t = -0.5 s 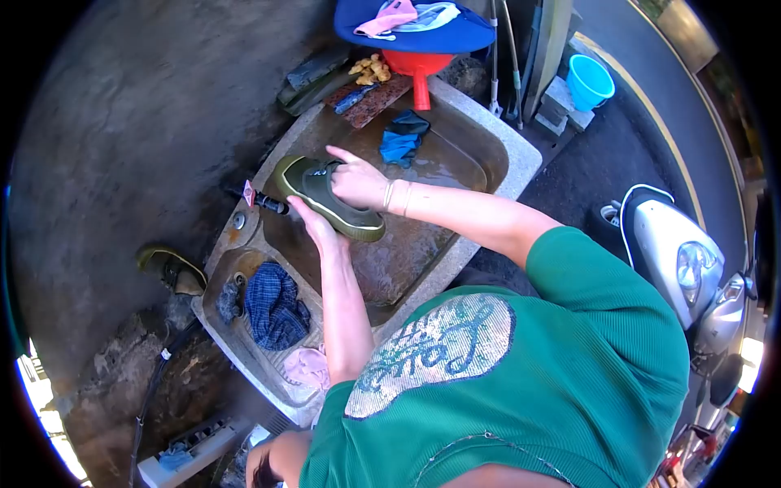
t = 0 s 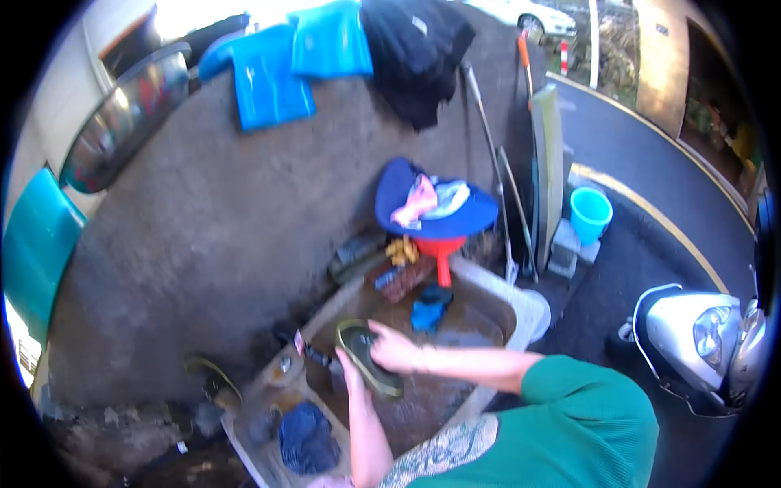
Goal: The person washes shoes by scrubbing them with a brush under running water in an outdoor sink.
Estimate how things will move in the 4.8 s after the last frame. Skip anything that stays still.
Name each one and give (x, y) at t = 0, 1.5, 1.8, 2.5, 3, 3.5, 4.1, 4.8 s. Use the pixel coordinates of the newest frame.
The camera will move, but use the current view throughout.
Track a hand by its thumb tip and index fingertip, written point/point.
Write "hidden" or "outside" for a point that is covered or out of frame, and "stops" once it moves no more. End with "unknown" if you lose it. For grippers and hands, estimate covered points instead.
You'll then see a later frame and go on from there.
olive green shoe: (367, 359) (373, 371) (369, 376) (358, 372) (334, 379) (376, 388) (364, 387) (369, 395)
left hand: (334, 353)/(356, 339) (340, 358)/(359, 351) (337, 364)/(357, 357) (325, 361)/(344, 352) (310, 372)/(322, 355) (354, 382)/(371, 371) (346, 387)/(360, 379) (350, 392)/(363, 385)
right hand: (381, 359)/(383, 356) (380, 365)/(383, 364) (382, 373)/(373, 366) (390, 375)/(371, 367) (381, 363)/(373, 359) (388, 380)/(382, 373) (380, 387)/(372, 381) (380, 388)/(373, 384)

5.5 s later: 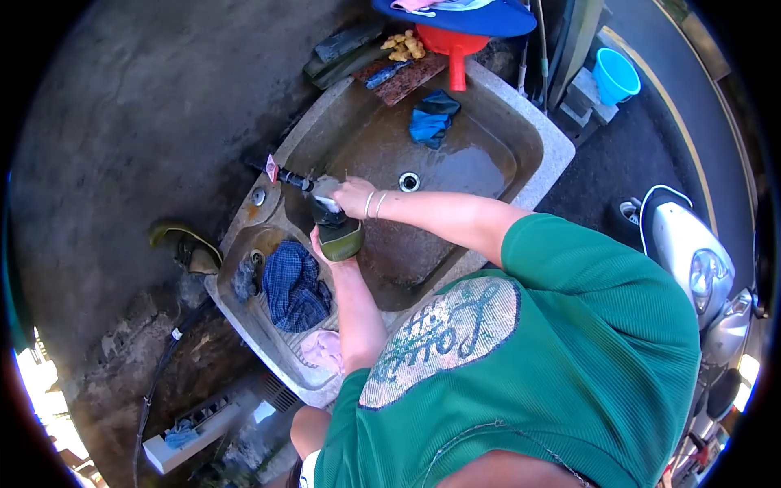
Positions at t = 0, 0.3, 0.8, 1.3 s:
olive green shoe: (334, 221) (349, 222) (358, 215) (348, 232)
white scrub brush: (327, 199) (343, 199) (375, 207) (408, 193)
left hand: (313, 232)/(326, 209) (325, 229)/(338, 213) (368, 221)/(340, 191) (328, 242)/(343, 217)
right hand: (346, 209)/(340, 208) (358, 214)/(352, 211) (386, 210)/(378, 204) (421, 201)/(419, 198)

